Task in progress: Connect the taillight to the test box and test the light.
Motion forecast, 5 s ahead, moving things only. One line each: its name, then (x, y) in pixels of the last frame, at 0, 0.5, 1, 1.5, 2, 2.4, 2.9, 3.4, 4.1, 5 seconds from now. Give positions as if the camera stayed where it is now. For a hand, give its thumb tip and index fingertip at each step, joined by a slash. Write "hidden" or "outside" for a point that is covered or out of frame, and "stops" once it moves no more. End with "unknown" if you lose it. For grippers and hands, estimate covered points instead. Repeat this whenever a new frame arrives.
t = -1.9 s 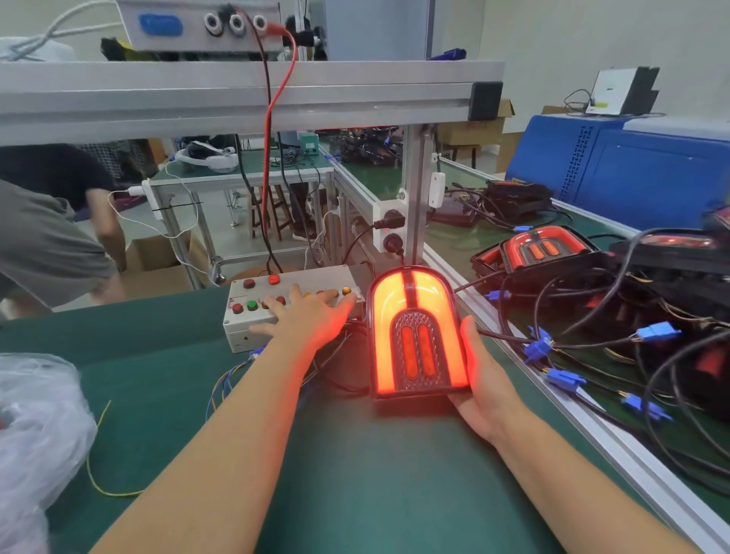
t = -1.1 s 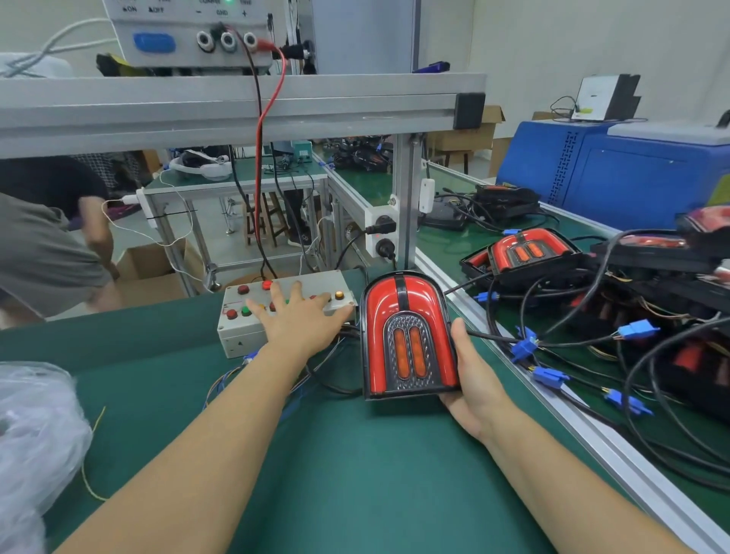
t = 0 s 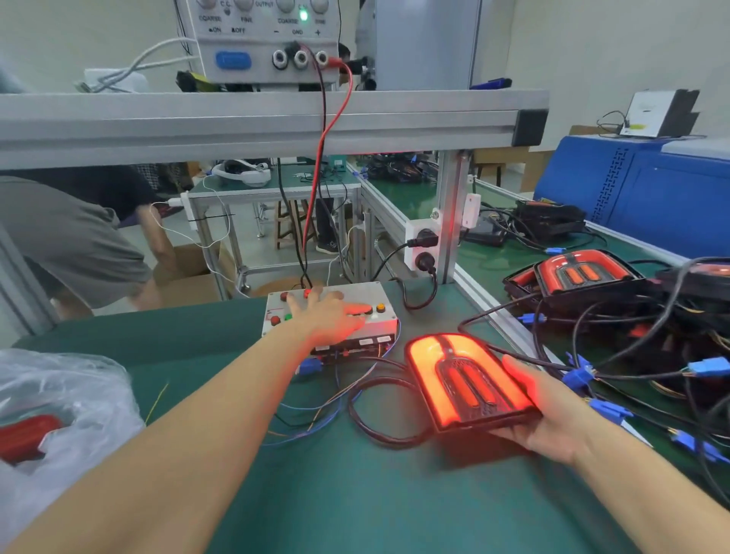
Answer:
red arched taillight with black cable: (468, 382) (467, 383) (459, 382) (470, 381) (473, 380) (473, 380) (473, 380) (473, 380) (477, 379) (498, 380)
colored test wires with white plug: (310, 409) (310, 409) (310, 409) (310, 409) (291, 407) (282, 409) (282, 408) (298, 395) stops
left hand: (361, 314)/(370, 306) (290, 281)/(315, 272) (356, 325)/(370, 289) (281, 333)/(290, 340) (307, 366)/(315, 359) (310, 359)/(325, 336) (297, 360)/(312, 346) (278, 387)/(287, 330) (320, 411)/(336, 394) (383, 372)/(382, 364)
right hand: (496, 357)/(475, 372) (496, 361)/(479, 375) (497, 359)/(466, 378) (485, 357)/(473, 384) (367, 351)/(365, 326) (310, 352)/(314, 337) (309, 349)/(320, 344) (347, 374)/(331, 355) (489, 396)/(499, 409) (512, 388)/(496, 382)

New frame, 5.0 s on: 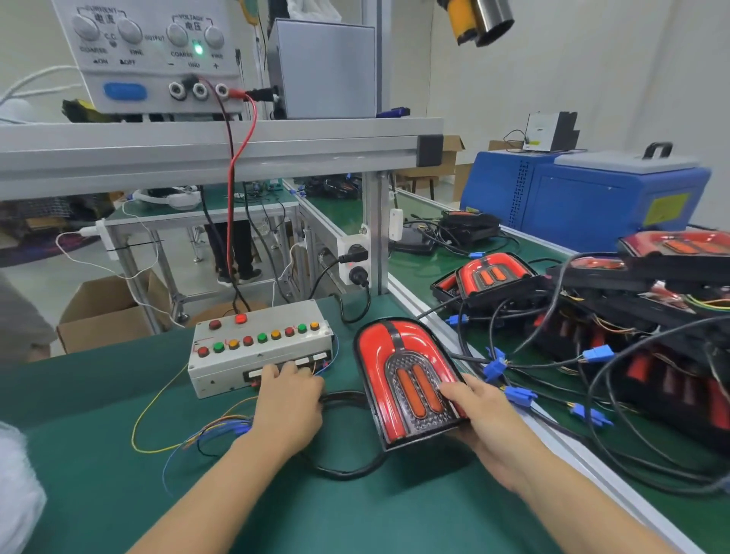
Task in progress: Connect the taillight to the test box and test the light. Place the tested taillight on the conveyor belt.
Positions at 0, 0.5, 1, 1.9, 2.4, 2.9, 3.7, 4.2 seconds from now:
red arched taillight with black cable: (411, 383) (412, 329) (426, 349) hidden hidden hidden hidden hidden
left hand: (319, 390)/(319, 382) (362, 305)/(385, 309) (373, 321)/(424, 329) (345, 353)/(355, 325) unknown
right hand: (435, 388)/(422, 384) (436, 356)/(405, 341) (443, 358)/(425, 322) unknown

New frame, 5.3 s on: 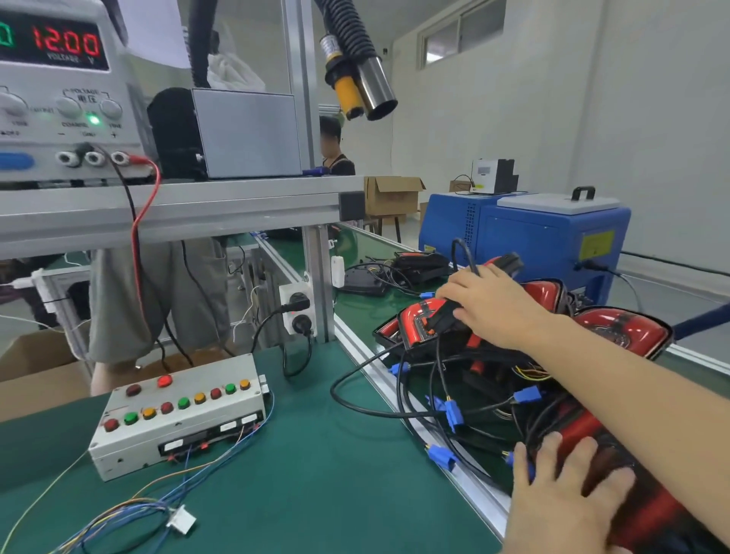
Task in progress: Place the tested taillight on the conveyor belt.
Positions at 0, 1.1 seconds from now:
left hand: outside/(654, 493) (525, 515)/(524, 471)
right hand: (451, 307)/(434, 287) (465, 291)/(444, 268)

